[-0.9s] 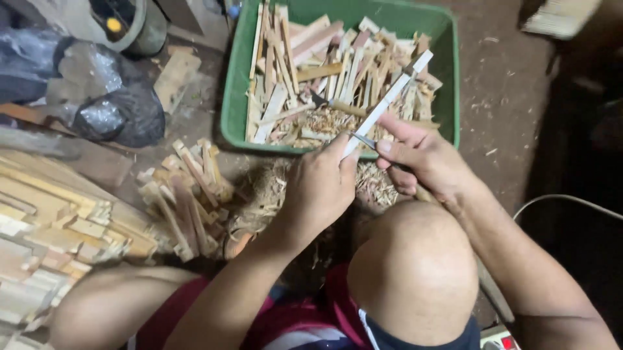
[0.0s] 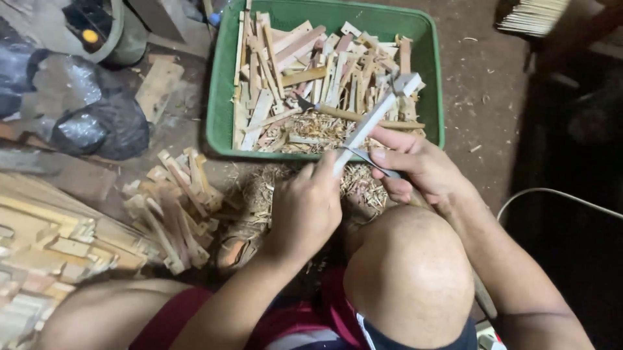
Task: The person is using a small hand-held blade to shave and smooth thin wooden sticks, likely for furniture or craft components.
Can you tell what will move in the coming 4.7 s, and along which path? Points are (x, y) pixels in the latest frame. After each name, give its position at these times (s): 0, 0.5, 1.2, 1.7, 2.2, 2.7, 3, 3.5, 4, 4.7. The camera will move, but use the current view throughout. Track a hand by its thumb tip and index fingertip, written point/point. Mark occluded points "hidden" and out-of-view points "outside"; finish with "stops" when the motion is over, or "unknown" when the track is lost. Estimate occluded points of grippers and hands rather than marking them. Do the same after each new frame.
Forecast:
pale wooden stick with blocky drilled ends: (371, 122) (343, 150) (352, 153) (358, 148) (380, 115) (343, 174) (345, 157) (327, 132) (349, 134) (388, 115)
carving knife with long wooden handle: (435, 216) (425, 201) (424, 198) (426, 206) (428, 211) (427, 211) (428, 204) (425, 196) (420, 194) (430, 216)
left hand: (333, 175)/(336, 148) (327, 187)/(336, 190) (335, 199)/(331, 178) (315, 177)/(331, 153) (350, 159)/(349, 137) (318, 217)/(316, 194) (322, 189)/(330, 190) (299, 145)/(306, 124) (320, 149)/(327, 134) (350, 169)/(352, 165)
right hand: (378, 156)/(362, 126) (411, 130)/(383, 114) (403, 136)/(387, 106) (401, 134)/(387, 125) (378, 147)/(367, 110) (391, 147)/(385, 156) (401, 143)/(389, 115) (401, 139)/(393, 128) (400, 136)/(390, 139) (378, 155)/(364, 125)

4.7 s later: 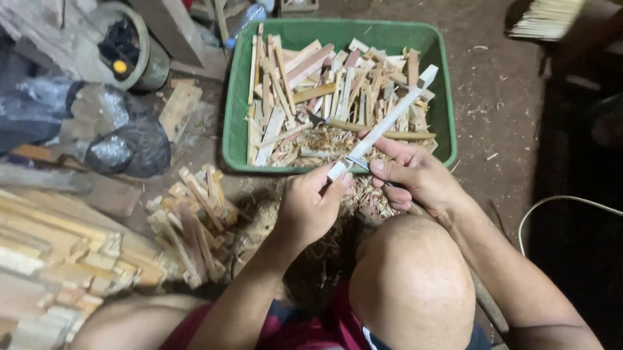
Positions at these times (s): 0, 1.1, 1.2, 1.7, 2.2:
pale wooden stick with blocky drilled ends: (384, 125) (378, 139) (376, 135) (382, 129) (375, 129)
carving knife with long wooden handle: (434, 223) (432, 224) (431, 220) (430, 209) (427, 217)
left hand: (348, 180)/(351, 175) (346, 181)/(341, 202) (350, 186)/(339, 209) (350, 190)/(339, 179) (355, 179)/(352, 172)
right hand: (377, 165)/(363, 136) (377, 164)/(361, 173) (374, 162)/(356, 150) (389, 148)/(373, 129) (371, 164)/(354, 145)

